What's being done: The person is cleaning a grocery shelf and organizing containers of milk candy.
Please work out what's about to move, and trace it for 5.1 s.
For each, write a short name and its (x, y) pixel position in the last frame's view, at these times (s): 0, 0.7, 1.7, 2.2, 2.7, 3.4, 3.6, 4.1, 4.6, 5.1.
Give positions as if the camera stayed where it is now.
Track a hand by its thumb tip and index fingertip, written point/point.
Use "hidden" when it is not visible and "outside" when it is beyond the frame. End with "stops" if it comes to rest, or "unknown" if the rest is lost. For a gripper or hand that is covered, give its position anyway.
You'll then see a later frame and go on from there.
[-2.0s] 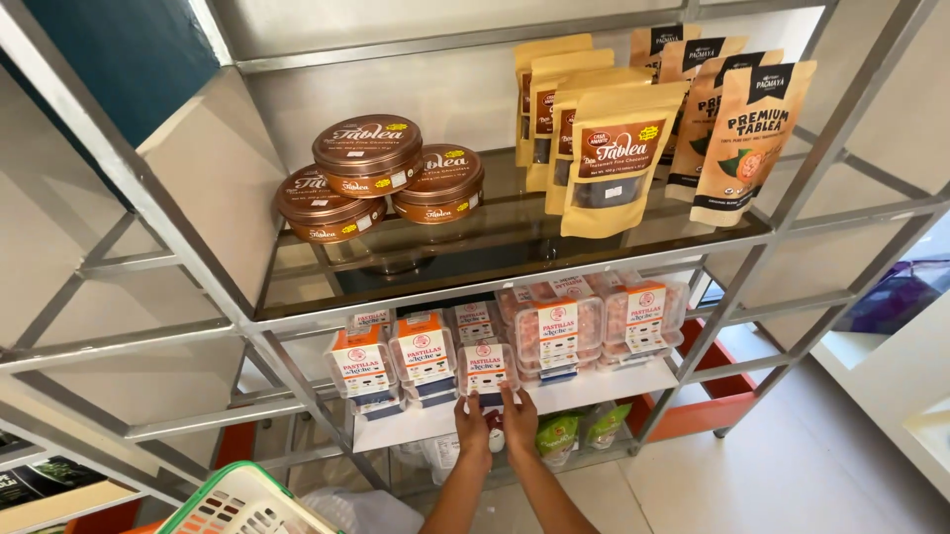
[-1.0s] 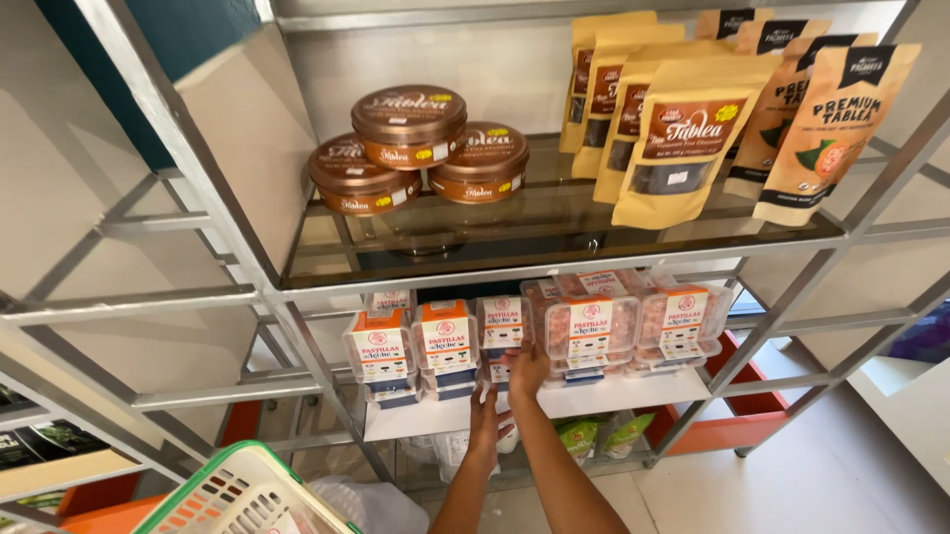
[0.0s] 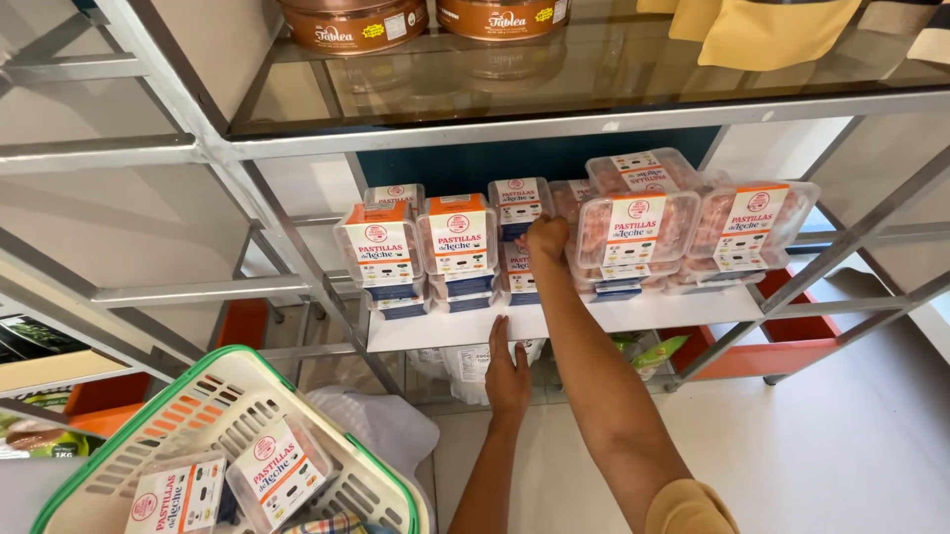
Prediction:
small pastillas de leche container: (520, 205) (514, 207) (507, 233) stops
small pastillas de leche container: (279, 469) (279, 469) (279, 469) (276, 484) (256, 478) (321, 466) (336, 437) (400, 437) (406, 447) (405, 455)
plaid wiping cloth: (327, 527) (327, 527) (327, 527) outside (333, 493) (336, 380) (357, 403) (436, 363) (450, 376) (393, 440)
left hand: (518, 343)/(502, 315) (515, 350)/(497, 321) outside (238, 518)/(228, 530) (217, 512)/(203, 527) (279, 490)/(246, 461) (298, 464)/(281, 435) (360, 459)/(333, 430) (381, 469)/(321, 430) (396, 504)/(345, 418)
right hand: (543, 210)/(538, 217) (530, 223)/(546, 216) outside outside (248, 508)/(266, 508) (258, 427)/(246, 374) (291, 475)/(286, 407) (394, 394)/(400, 337) (424, 388)/(421, 363) (349, 477)/(333, 430)

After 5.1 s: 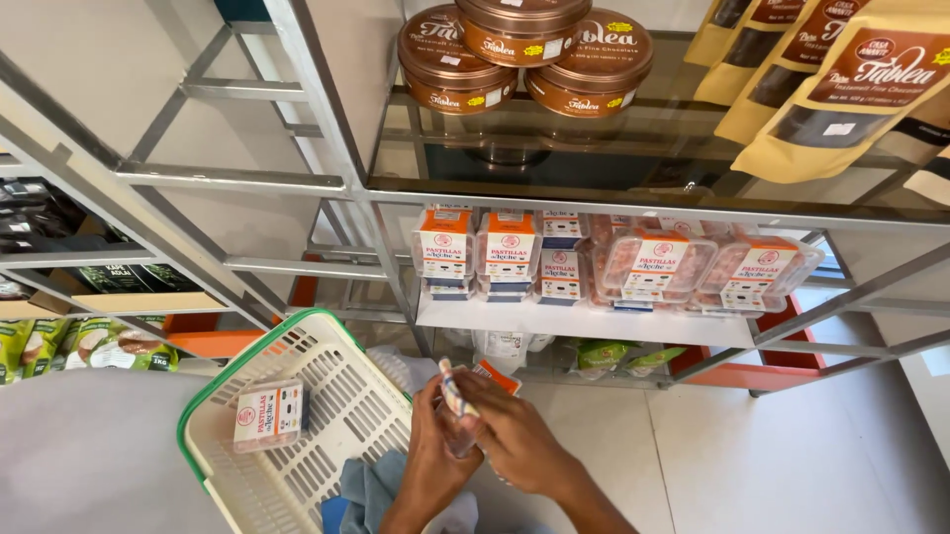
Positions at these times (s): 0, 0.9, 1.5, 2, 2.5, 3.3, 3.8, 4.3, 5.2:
small pastillas de leche container: (472, 406) (442, 408) (479, 435) (428, 399) (476, 420) (403, 416) (372, 434) (359, 485) (343, 440)
plaid wiping cloth: (456, 393) (483, 404) (510, 349) (467, 398) (501, 353) (500, 467) (384, 427) (358, 417) (382, 465)
left hand: (476, 441)/(445, 374) (383, 397)/(428, 377) (428, 432)/(453, 419) (403, 403)/(435, 385) (461, 427)/(466, 408) (387, 422)/(404, 422) (391, 436)/(413, 410) (363, 510)/(373, 491) (306, 468)/(315, 444)
right hand: (465, 417)/(449, 382) (498, 426)/(478, 399) (536, 367)/(510, 371) (490, 421)/(468, 388) (528, 373)/(515, 350) (517, 441)/(495, 435) (404, 488)/(384, 450) (376, 422)/(352, 398) (380, 444)/(375, 403)

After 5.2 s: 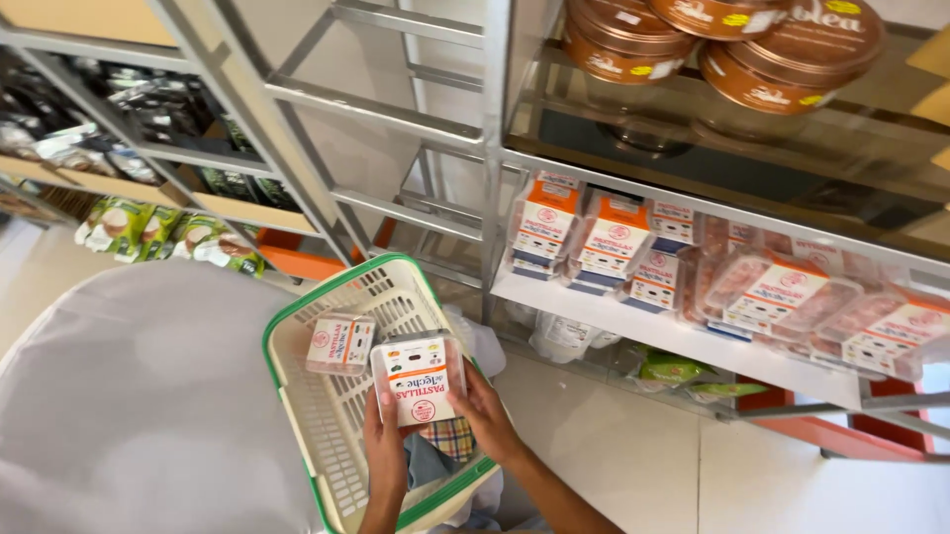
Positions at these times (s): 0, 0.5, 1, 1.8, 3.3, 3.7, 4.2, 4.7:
small pastillas de leche container: (417, 380) (485, 425) (589, 348) (655, 301) (666, 262) (650, 269) stops
small pastillas de leche container: (341, 343) (341, 343) (341, 343) (341, 343) (341, 343) (341, 343) (341, 343) (315, 353)
plaid wiping cloth: (447, 436) (447, 436) (447, 436) (447, 436) (447, 436) (447, 436) (447, 436) (385, 414)
left hand: (380, 397)/(388, 376) (528, 398)/(526, 349) (589, 369)/(590, 349) (655, 344)/(645, 303) (658, 311)/(636, 277) (584, 371)/(588, 333) (328, 382)/(293, 382) (332, 367)/(317, 368)
right hand: (449, 393)/(449, 353) (535, 421)/(533, 372) (659, 383)/(654, 359) (699, 350)/(701, 334) (675, 298)/(713, 285) (628, 360)/(656, 340) (410, 425)/(406, 403) (382, 431)/(384, 423)

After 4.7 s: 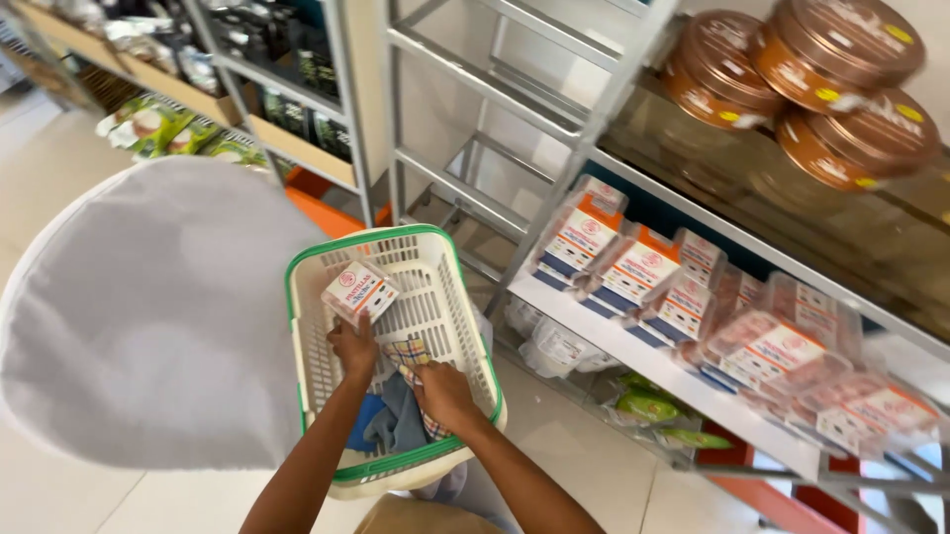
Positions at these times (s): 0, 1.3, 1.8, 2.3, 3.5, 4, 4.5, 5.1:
small pastillas de leche container: (359, 292) (561, 331) (563, 356) (556, 363) (547, 361) (498, 337) (515, 366) (483, 326)
plaid wiping cloth: (416, 371) (549, 315) (598, 307) (583, 324) (610, 351) (568, 345) (572, 334) (526, 361)
left hand: (364, 313)/(346, 311) (513, 353)/(510, 329) (550, 372)/(528, 322) (560, 392)/(541, 331) (513, 355)/(539, 348) (488, 364)/(503, 351) (523, 409)/(524, 374) (472, 343)/(501, 333)
right hand: (411, 386)/(414, 379) (552, 371)/(557, 335) (614, 336)/(615, 306) (603, 357)/(597, 335) (633, 380)/(625, 349) (581, 370)/(587, 328) (597, 362)/(582, 340) (525, 393)/(531, 362)

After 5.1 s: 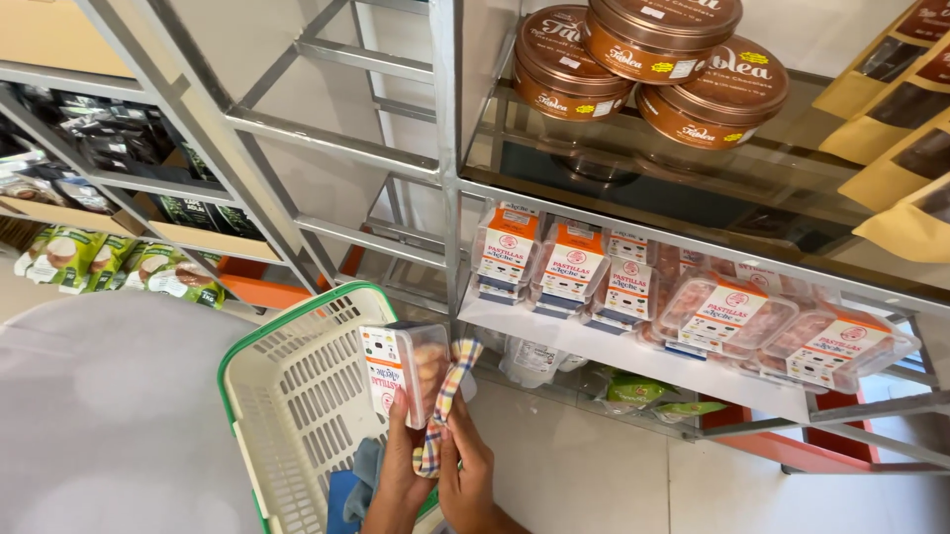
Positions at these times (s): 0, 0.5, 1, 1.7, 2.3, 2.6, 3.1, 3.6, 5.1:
small pastillas de leche container: (405, 371) (389, 401) (353, 437) (340, 456) (312, 464) (361, 416) (596, 387) (643, 384) (678, 282)
plaid wiping cloth: (448, 398) (421, 428) (384, 460) (376, 532) (367, 515) (367, 515) (367, 515) hidden hidden
left hand: (394, 392)/(426, 372) (371, 437)/(408, 403) (375, 447)/(394, 429) (298, 472)/(330, 449) (288, 466)/(289, 453) (347, 412)/(329, 390) (587, 381)/(584, 322) (657, 391)/(684, 356) (670, 273)/(707, 253)
right hand: (449, 432)/(448, 399) (434, 415)/(433, 380) (397, 465)/(385, 426) (383, 469)/(368, 463) (346, 502)/(351, 416) (384, 449)/(392, 378) (600, 422)/(621, 376) (658, 402)/(654, 385) (664, 322)/(697, 302)

